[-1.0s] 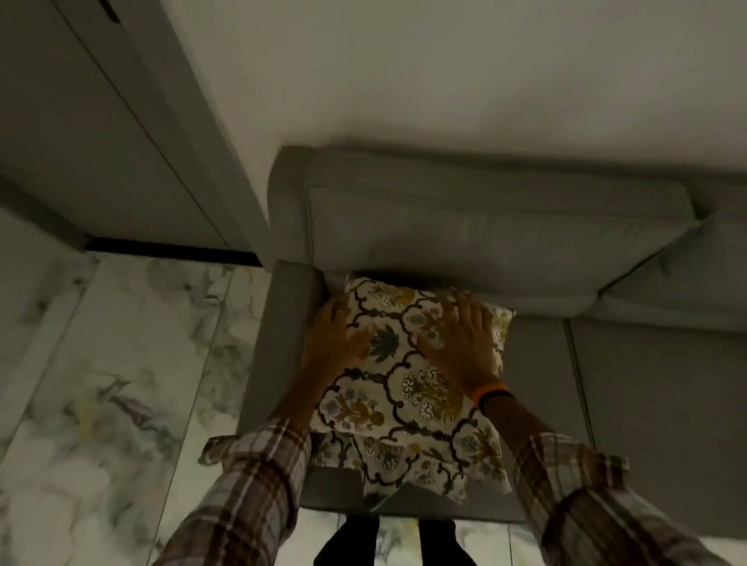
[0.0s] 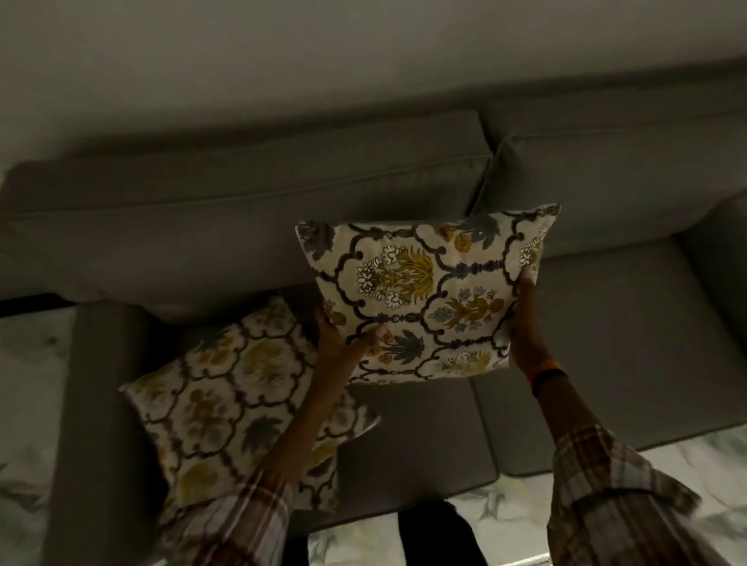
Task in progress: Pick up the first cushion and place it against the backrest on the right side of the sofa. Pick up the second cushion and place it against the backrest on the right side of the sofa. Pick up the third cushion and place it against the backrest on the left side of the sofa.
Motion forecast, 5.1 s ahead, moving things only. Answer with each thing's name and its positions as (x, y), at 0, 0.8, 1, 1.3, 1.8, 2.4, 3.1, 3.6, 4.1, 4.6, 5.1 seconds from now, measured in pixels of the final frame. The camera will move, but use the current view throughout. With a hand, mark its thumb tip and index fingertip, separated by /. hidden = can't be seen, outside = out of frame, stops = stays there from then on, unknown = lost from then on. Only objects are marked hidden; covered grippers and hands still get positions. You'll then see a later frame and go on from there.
floral patterned cushion: (426, 298) (454, 282) (459, 280) (453, 284) stops
floral patterned cushion: (233, 408) (233, 408) (233, 408) (233, 408) (254, 410) (340, 381) (629, 280) (646, 247) (659, 258) stops
floral patterned cushion: (313, 478) (313, 478) (313, 478) (313, 478) (313, 478) (313, 478) (313, 478) (313, 478) (313, 478) (313, 478) (255, 421)
left hand: (384, 336)/(337, 296) (441, 303)/(396, 287) (429, 310)/(381, 286) (320, 354)/(284, 328) (179, 393)/(146, 413) (285, 398)/(242, 386) (654, 303)/(641, 270) (667, 254)/(636, 240) (632, 296)/(611, 261) (478, 382)/(462, 353) (254, 418)/(224, 391)
right hand: (523, 269)/(509, 268) (526, 270)/(528, 260) (507, 288)/(518, 283) (352, 351)/(378, 330) (272, 347)/(310, 338) (392, 358)/(410, 341) outside outside/(737, 225) (669, 286)/(681, 288) (486, 379)/(493, 357) (292, 410)/(329, 378)

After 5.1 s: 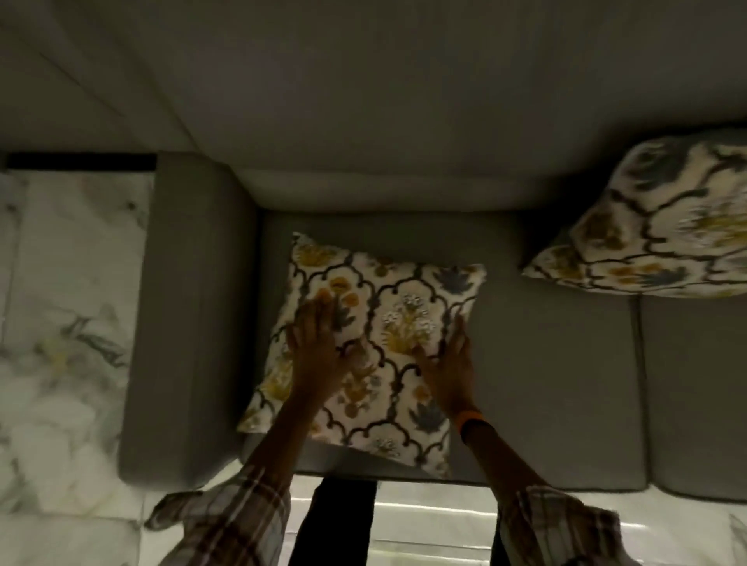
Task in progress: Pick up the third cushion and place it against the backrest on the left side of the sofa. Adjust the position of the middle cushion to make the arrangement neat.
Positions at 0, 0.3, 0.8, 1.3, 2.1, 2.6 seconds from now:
floral patterned cushion: (689, 222) (689, 222) (689, 222) (689, 222) (724, 213) (733, 206)
floral patterned cushion: (368, 350) (347, 328) (305, 201) (315, 216) (357, 218) (357, 218)
left hand: (364, 345)/(328, 303) (305, 317)/(275, 297) (274, 242)/(237, 202) (279, 255)/(241, 222) (651, 283)/(586, 217) (708, 256)/(620, 209)
right hand: (409, 345)/(457, 315) (389, 317)/(434, 291) (349, 234)/(408, 193) (379, 256)/(434, 202) outside outside

